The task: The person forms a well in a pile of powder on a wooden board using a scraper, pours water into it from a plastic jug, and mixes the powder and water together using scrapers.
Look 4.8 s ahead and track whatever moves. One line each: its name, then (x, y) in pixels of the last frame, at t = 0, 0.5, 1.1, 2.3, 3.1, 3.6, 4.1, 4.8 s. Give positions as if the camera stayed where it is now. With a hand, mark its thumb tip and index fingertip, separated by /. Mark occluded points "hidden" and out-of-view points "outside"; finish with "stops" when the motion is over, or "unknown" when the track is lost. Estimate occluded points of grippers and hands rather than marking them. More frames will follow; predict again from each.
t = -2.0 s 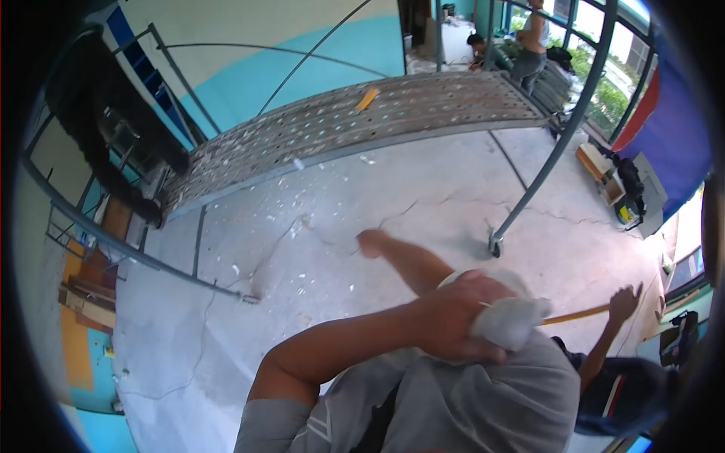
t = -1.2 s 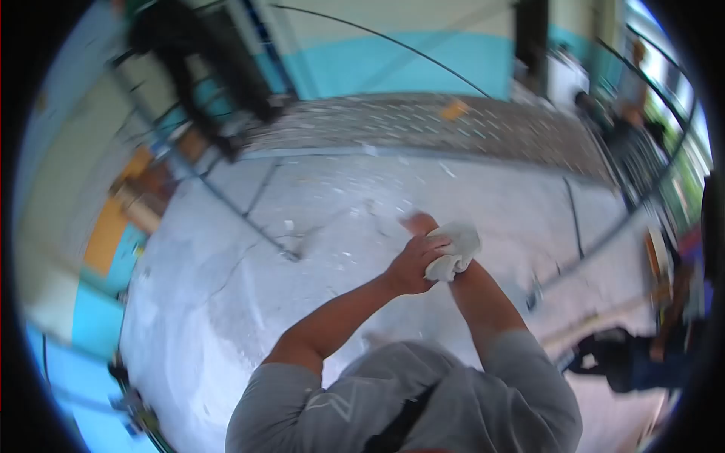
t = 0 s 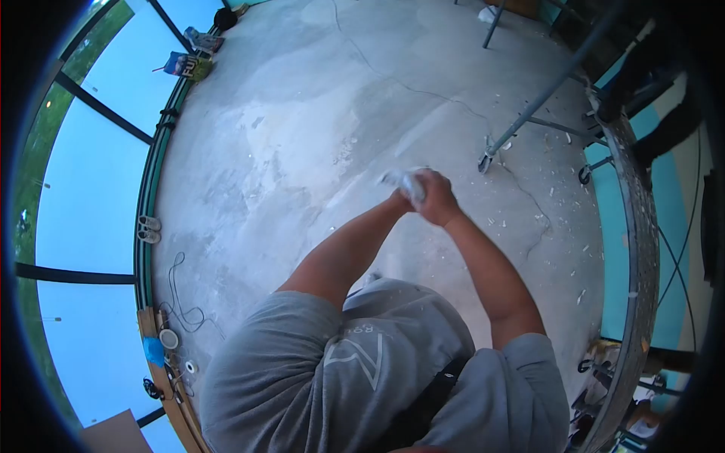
white cloth-like dust mask: (404, 183) (364, 119) (397, 16) outside hidden hidden hidden hidden
left hand: (428, 200)/(429, 191) (407, 157)/(408, 150) (388, 14)/(406, 21) outside outside outside outside outside
right hand: (409, 190)/(411, 176) (366, 124)/(366, 117) (400, 14)/(395, 14) (486, 13)/(489, 20) (486, 10)/(486, 14) outside outside (469, 1)/(462, 4)

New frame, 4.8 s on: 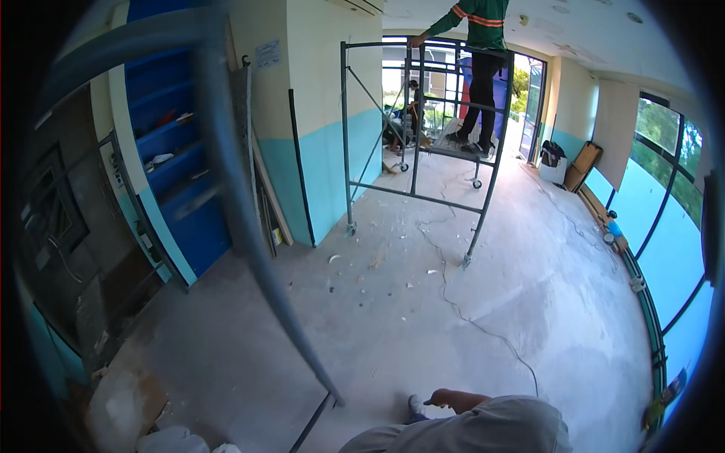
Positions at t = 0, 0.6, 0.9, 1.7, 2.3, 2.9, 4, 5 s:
plaster-stained metal scraper: hidden hidden hidden (101, 346) (101, 346) (99, 346) (91, 381) (101, 416)
left hand: (250, 405)/(246, 404) (354, 342)/(349, 348) (348, 379)/(345, 389) (287, 366)/(288, 377) (105, 357)/(104, 366) (102, 353)/(101, 363) (91, 380)/(91, 385) (101, 418)/(102, 421)
right hand: (420, 404)/(433, 404) (421, 312)/(431, 312) (391, 296)/(397, 298) (235, 272)/(241, 270) (158, 324)/(161, 324) (103, 343)/(99, 341) (99, 349)/(104, 347) (99, 351)/(104, 349)

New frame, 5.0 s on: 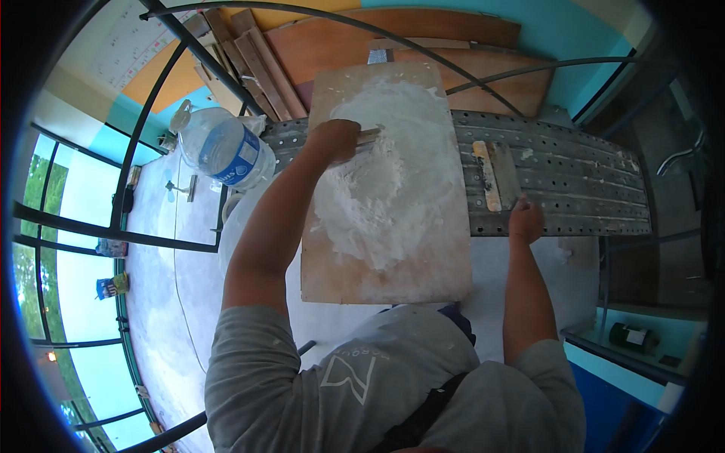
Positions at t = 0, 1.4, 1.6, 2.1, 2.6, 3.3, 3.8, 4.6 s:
plaster-stained metal scraper: (366, 139) (393, 179) (389, 154) (343, 176) (361, 170) (376, 181) (397, 159) (378, 144)
left hand: (346, 146)/(348, 141) (384, 167)/(386, 164) (377, 147)/(381, 141) (331, 159)/(331, 155) (349, 174)/(348, 175) (362, 179)/(360, 175) (385, 153)/(390, 147) (356, 147)/(367, 141)

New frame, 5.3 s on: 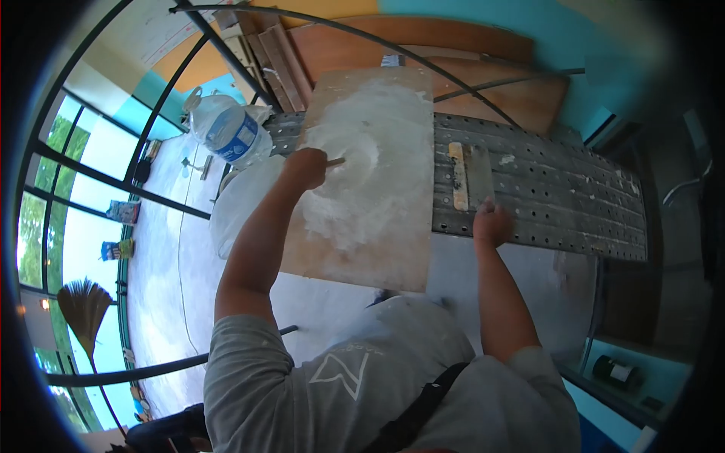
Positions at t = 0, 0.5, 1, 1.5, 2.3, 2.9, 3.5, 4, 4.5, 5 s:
plaster-stained metal scraper: (332, 164) (350, 186) (347, 144) (304, 269) (304, 160) (341, 157) (334, 172) (432, 270) (464, 384) (353, 423)
left hand: (315, 173)/(319, 168) (355, 173)/(349, 167) (337, 166)/(345, 149) (316, 286)/(303, 270) (276, 324)/(271, 316) (297, 362)/(295, 357) (268, 317)/(267, 311) (306, 328)/(306, 320) (353, 327)/(358, 318) (370, 329)/(378, 325)
right hand: (490, 199)/(493, 213) (493, 202)/(495, 212) (486, 197)/(490, 199) (438, 193)/(440, 191) (312, 166)/(311, 160) (351, 146)/(352, 147) (348, 187)/(351, 182) (429, 287)/(439, 283) (453, 392)/(457, 389) (340, 422)/(343, 420)

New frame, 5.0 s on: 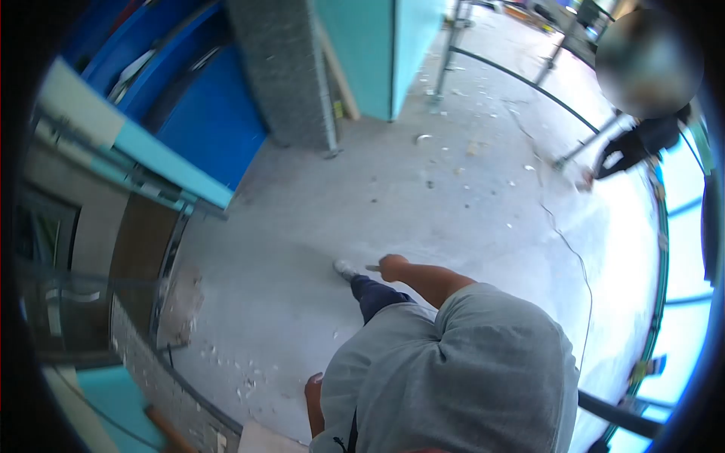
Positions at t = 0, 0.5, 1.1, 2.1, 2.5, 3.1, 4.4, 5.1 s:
plaster-stained metal scraper: (374, 268) (496, 266) (522, 266) (482, 251) (483, 252) (363, 247) (345, 336) (351, 317)
left hand: (325, 376)/(320, 372) (377, 333)/(371, 330) (379, 300)/(372, 299) (365, 333)/(361, 338) (353, 358)/(349, 362) outside unknown
right hand: (387, 274)/(387, 272) (499, 270)/(499, 271) (524, 277)/(522, 276) (483, 258)/(485, 258) (474, 247)/(482, 248) (360, 255)/(363, 248) (341, 340)/(342, 332) (345, 321)/(347, 313)

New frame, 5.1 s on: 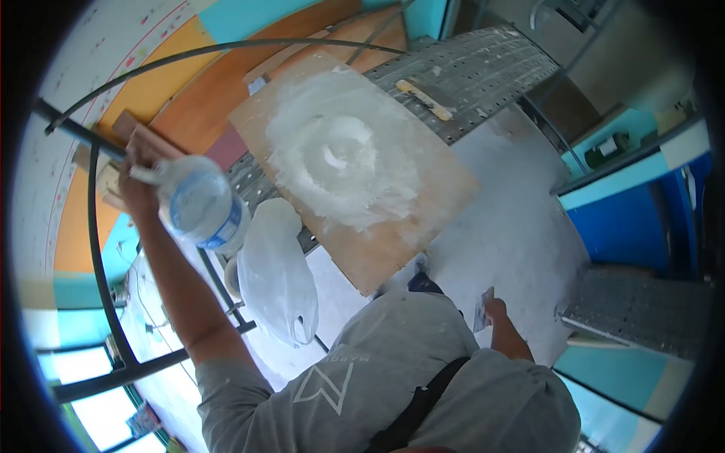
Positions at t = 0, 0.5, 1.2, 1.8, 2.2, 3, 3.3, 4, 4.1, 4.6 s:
plaster-stained metal scraper: (484, 309) (478, 290) (435, 114) (437, 130) stops
clear plastic water jug with blue label: (204, 204) (245, 175) (233, 182) (191, 217) (205, 205) (216, 191) (217, 195) (232, 194) (233, 193) (238, 190)
left hand: (136, 151)/(146, 156) (247, 92)/(233, 119) (203, 109)/(201, 135) (185, 137)/(177, 150) (185, 226)/(192, 233) (188, 216)/(203, 209) (179, 216)/(195, 214) (185, 213)/(196, 217) (186, 211)/(196, 216) (187, 207)/(193, 213)
right hand: (484, 304)/(488, 308) (478, 283)/(485, 286) (444, 130)/(445, 116) (195, 186)/(194, 161) (208, 153)/(216, 141) (207, 173)/(215, 154) (221, 171)/(234, 153) (253, 170)/(265, 154) (257, 169)/(269, 153) (263, 171)/(278, 154)

